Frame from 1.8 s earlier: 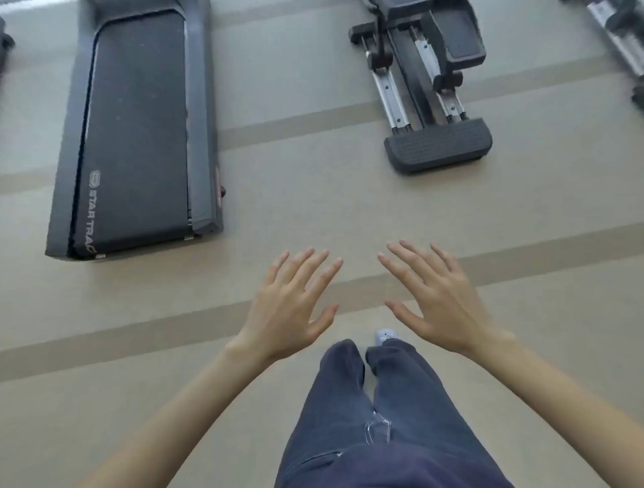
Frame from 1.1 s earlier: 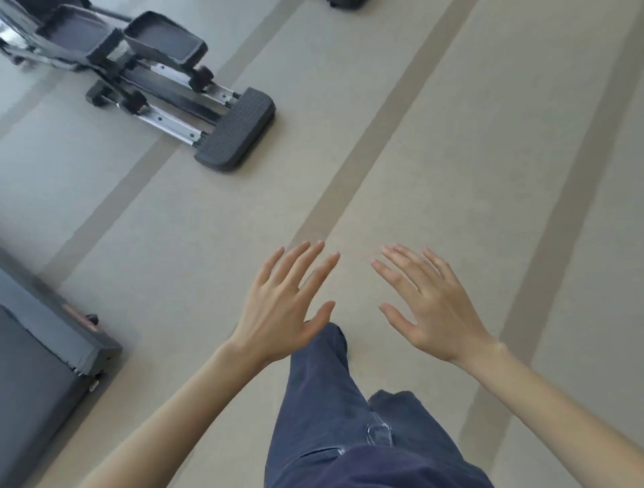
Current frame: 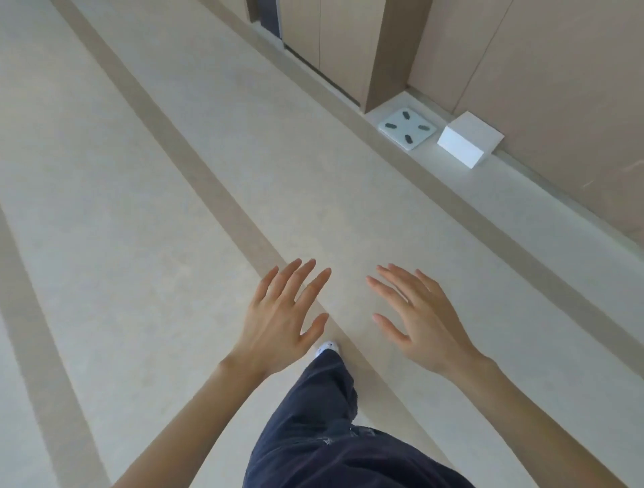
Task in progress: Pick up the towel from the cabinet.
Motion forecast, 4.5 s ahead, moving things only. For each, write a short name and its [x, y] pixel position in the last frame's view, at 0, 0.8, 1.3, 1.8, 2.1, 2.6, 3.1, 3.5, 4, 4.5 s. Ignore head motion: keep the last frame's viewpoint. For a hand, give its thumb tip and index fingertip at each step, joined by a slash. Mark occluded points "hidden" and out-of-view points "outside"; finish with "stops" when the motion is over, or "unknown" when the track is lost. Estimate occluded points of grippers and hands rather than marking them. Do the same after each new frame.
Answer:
left hand: [324, 311]/[324, 274] [347, 87]/[347, 72] [329, 3]/outside outside outside outside outside outside outside outside
right hand: [378, 313]/[371, 280] [384, 82]/[378, 75] outside outside outside outside outside outside outside outside

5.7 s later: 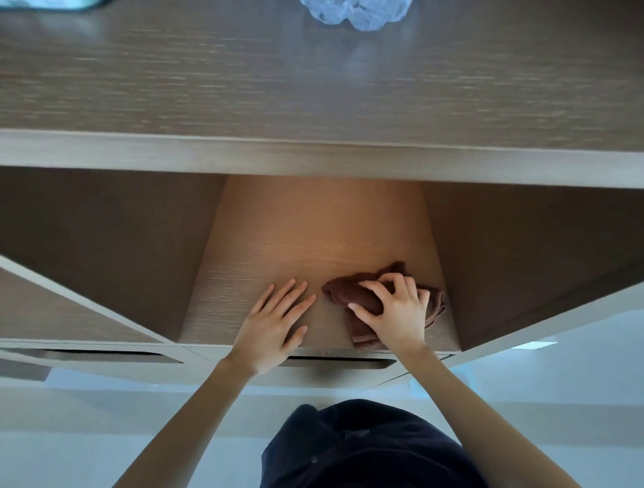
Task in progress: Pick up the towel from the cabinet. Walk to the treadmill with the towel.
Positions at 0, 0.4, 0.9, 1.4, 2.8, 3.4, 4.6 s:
brown towel: [382, 304] [388, 350] outside hidden hidden hidden hidden
left hand: [305, 324]/[312, 295] [302, 330]/[311, 306] outside outside unknown
right hand: [352, 301]/[362, 287] [365, 342]/[380, 325] outside outside unknown

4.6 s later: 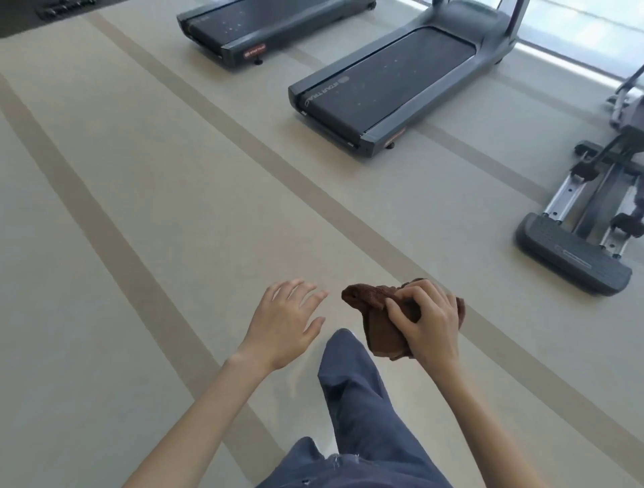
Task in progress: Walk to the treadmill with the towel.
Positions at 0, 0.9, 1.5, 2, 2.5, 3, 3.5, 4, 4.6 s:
brown towel: [397, 318] [377, 107] [373, 33] [401, 3] outside outside outside outside outside
left hand: [317, 317]/[319, 293] [377, 96]/[385, 92] [358, 23]/[363, 5] outside outside outside outside outside outside
right hand: [391, 295]/[397, 301] [403, 98]/[411, 76] [379, 41]/[383, 29] [411, 8]/outside outside outside outside outside outside

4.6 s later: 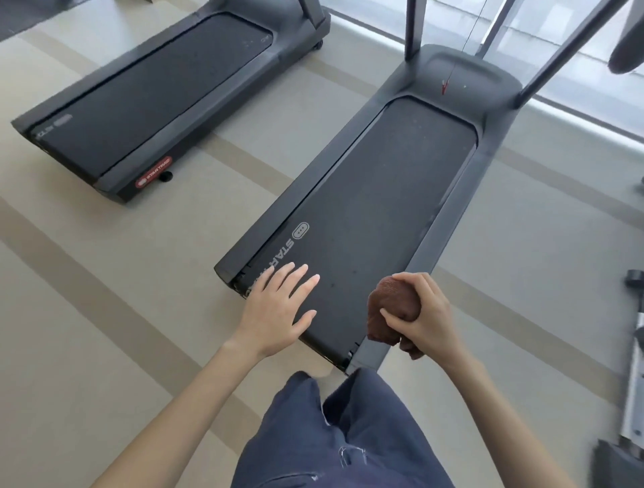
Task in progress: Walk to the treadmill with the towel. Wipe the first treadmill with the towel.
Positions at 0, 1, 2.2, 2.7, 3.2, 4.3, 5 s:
brown towel: [394, 313] [408, 275] [340, 278] [345, 287] [349, 299] [328, 325] [355, 310]
left hand: [310, 309]/[311, 278] [367, 334]/[348, 320] [332, 315]/[323, 305] [332, 315]/[323, 306] [332, 334]/[317, 331] [335, 359]/[323, 358] [325, 336]/[309, 338]
right hand: [385, 312]/[390, 282] [400, 278]/[391, 264] [330, 288]/[327, 280] [337, 297]/[332, 289] [343, 313]/[338, 305] [326, 339]/[319, 334] [354, 323]/[347, 318]

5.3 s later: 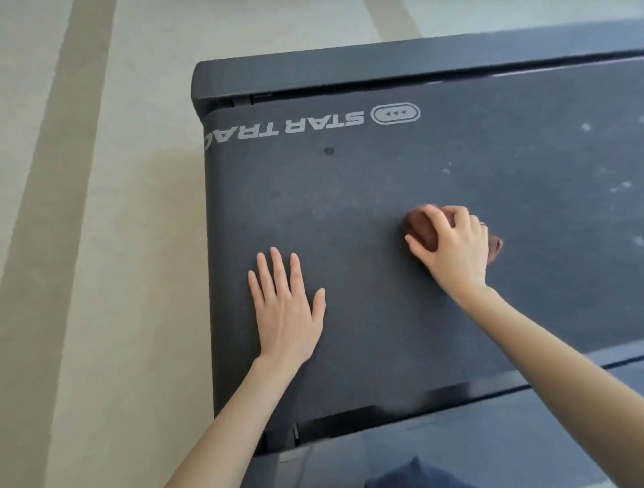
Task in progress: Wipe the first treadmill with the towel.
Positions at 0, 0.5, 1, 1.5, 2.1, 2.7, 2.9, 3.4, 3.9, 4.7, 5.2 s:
brown towel: [449, 233] [468, 203] [521, 272] [490, 344] [538, 325] [458, 274] [529, 300] [481, 262] outside [618, 290] [591, 252]
left hand: [316, 291]/[288, 258] [367, 281]/[353, 243] [372, 280]/[355, 242] [360, 290]/[354, 251] [364, 308]/[355, 266] [418, 309]/[382, 270] [421, 323]/[383, 280] [414, 327]/[392, 293] [569, 269]/[560, 230] [530, 262]/[487, 230] [529, 266]/[488, 235]
right hand: [410, 233]/[427, 212] [433, 197]/[447, 182] [480, 263]/[497, 246] [446, 335]/[463, 310] [494, 314]/[513, 281] [419, 281]/[430, 244] [499, 318]/[494, 279] [450, 280]/[455, 250] outside [589, 302]/[592, 267] [563, 257]/[568, 225]

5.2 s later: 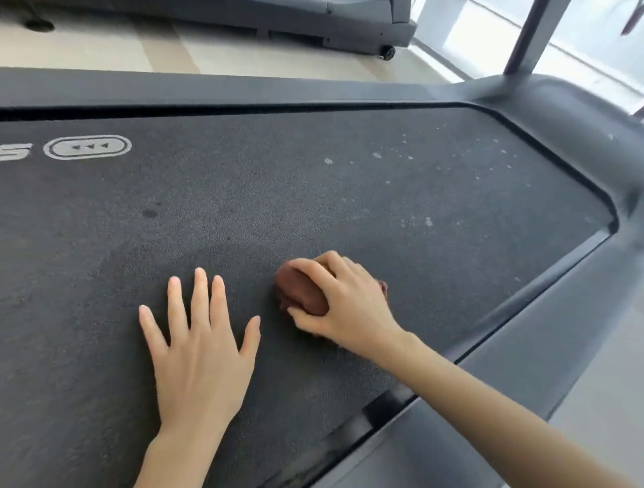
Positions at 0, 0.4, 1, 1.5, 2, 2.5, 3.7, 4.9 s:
brown towel: [322, 291] [330, 248] [374, 285] [422, 307] [470, 288] [523, 259] [523, 237] [425, 231]
left hand: [253, 325]/[212, 291] [249, 323]/[212, 293] [255, 314]/[214, 287] [263, 318]/[228, 278] [379, 318]/[361, 271] [402, 311]/[378, 282] [401, 264]/[374, 233] [384, 273]/[360, 245]
right hand: [292, 303]/[295, 262] [293, 239]/[314, 214] [340, 276]/[359, 250] [388, 297]/[411, 274] [448, 273]/[472, 261] [505, 248]/[526, 240] [502, 228]/[510, 213] [402, 237]/[403, 214]

